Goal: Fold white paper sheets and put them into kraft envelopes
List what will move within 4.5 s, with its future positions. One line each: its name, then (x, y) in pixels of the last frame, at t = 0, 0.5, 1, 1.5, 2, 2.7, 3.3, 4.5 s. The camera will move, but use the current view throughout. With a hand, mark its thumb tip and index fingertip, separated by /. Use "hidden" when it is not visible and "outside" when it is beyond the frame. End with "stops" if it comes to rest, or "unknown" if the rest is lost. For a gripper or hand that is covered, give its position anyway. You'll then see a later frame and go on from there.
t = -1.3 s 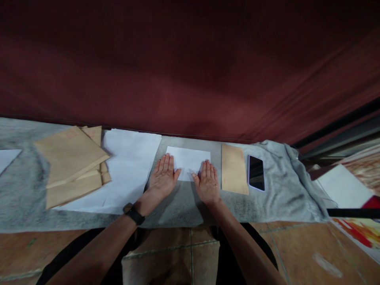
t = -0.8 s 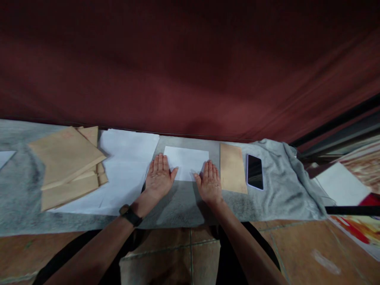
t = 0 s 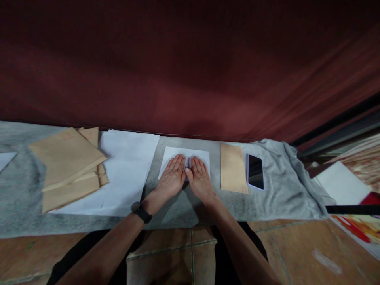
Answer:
left hand: (184, 171)/(184, 159) (185, 169)/(187, 158) (183, 167)/(182, 155) (179, 165)/(173, 153) (175, 164)/(166, 153) (187, 164)/(187, 154) (183, 160)/(181, 150) (178, 157)/(172, 148)
right hand: (187, 170)/(192, 160) (186, 168)/(189, 158) (188, 167)/(194, 157) (193, 168)/(203, 157) (198, 168)/(209, 159) (189, 162)/(190, 155) (190, 160)/(194, 152) (200, 160)/(208, 153)

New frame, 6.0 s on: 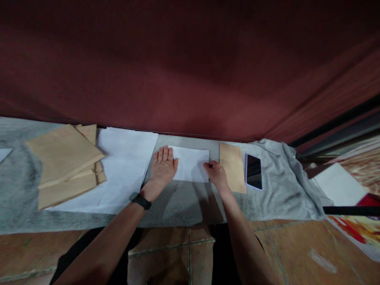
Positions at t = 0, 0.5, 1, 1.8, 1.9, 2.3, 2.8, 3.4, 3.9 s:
folded white paper sheet: (186, 165) (189, 160) (193, 169) (194, 174) (194, 173) (187, 168) stops
left hand: (175, 160)/(169, 150) (197, 182)/(202, 169) (189, 187)/(203, 178) (187, 191)/(200, 183) (185, 190)/(197, 181) (177, 183)/(181, 183) (172, 179)/(173, 182) (171, 174)/(172, 175) (170, 173)/(171, 176)
right hand: (206, 165)/(205, 168) (207, 163)/(209, 168) (209, 178)/(207, 176) (216, 176)/(213, 169) (217, 175)/(212, 171) (210, 173)/(206, 169) (203, 171)/(206, 177) stops

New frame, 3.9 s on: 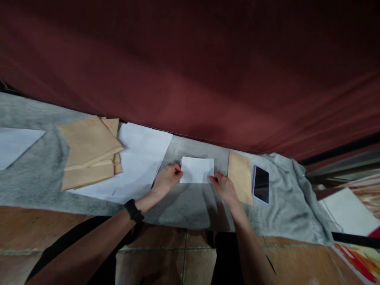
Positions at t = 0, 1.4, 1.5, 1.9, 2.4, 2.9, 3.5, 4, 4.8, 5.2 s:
left hand: (180, 174)/(181, 176) (194, 181)/(195, 167) (195, 182)/(196, 168) (188, 183)/(196, 177) (191, 178)/(196, 167) (191, 174)/(193, 161) (189, 174)/(185, 159) (183, 172)/(181, 159) (194, 189)/(197, 173) (189, 185)/(188, 169)
right hand: (210, 178)/(212, 182) (195, 175)/(196, 165) (196, 174)/(199, 164) (205, 170)/(206, 160) (196, 170)/(197, 162) (196, 174)/(201, 163) (202, 177)/(209, 165) (206, 178)/(213, 167) (195, 186)/(201, 171) (199, 185)/(206, 171)

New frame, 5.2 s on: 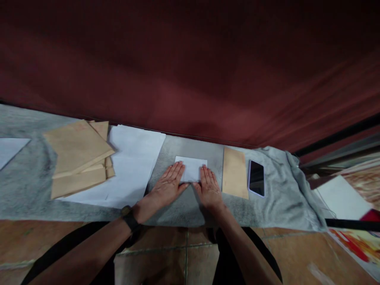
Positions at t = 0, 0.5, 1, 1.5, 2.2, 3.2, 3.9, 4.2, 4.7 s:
left hand: (185, 184)/(183, 168) (180, 180)/(181, 169) (185, 185)/(186, 170) (188, 190)/(195, 175) (191, 190)/(192, 175) (181, 176)/(179, 162) (187, 174)/(190, 162) (186, 171)/(186, 159) (180, 170)/(180, 158)
right hand: (195, 184)/(201, 168) (197, 183)/(204, 168) (199, 181)/(205, 167) (187, 186)/(191, 170) (193, 185)/(200, 169) (198, 182)/(206, 169) (189, 171)/(192, 161) (191, 170)/(196, 160) (195, 171)/(203, 161)

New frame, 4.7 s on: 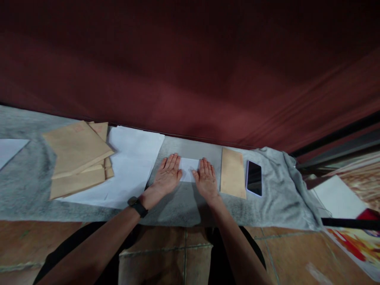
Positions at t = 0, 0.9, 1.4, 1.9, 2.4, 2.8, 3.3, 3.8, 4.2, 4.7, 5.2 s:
left hand: (179, 171)/(179, 158) (177, 180)/(182, 172) (171, 177)/(182, 173) (179, 160)/(179, 156) (174, 168)/(180, 156) (182, 174)/(184, 163) (183, 189)/(188, 173) (180, 185)/(179, 170) (178, 183)/(174, 168) (176, 181)/(173, 165) (179, 180)/(177, 165)
right hand: (194, 172)/(202, 161) (200, 173)/(207, 163) (213, 178)/(203, 166) (205, 170)/(201, 175) (204, 176)/(205, 170) (198, 177)/(200, 166) (183, 188)/(189, 173) (188, 188)/(198, 172) (193, 188)/(203, 172) (194, 188)/(204, 173) (196, 181)/(203, 169)

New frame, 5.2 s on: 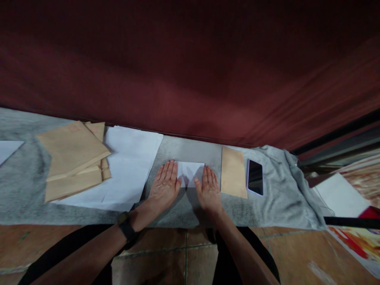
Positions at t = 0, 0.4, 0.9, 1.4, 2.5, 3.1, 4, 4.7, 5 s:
left hand: (178, 180)/(177, 165) (184, 184)/(189, 168) (181, 179)/(186, 165) (181, 176)/(182, 163) (181, 175)/(176, 161) (180, 175)/(173, 160) (173, 173)/(169, 160) (188, 191)/(188, 175) (187, 191)/(186, 174)
right hand: (196, 181)/(203, 168) (185, 178)/(186, 166) (182, 175)/(186, 164) (185, 175)/(190, 164) (191, 175)/(199, 164) (195, 176)/(203, 164) (200, 176)/(206, 165) (190, 182)/(192, 169) (193, 181)/(197, 167)

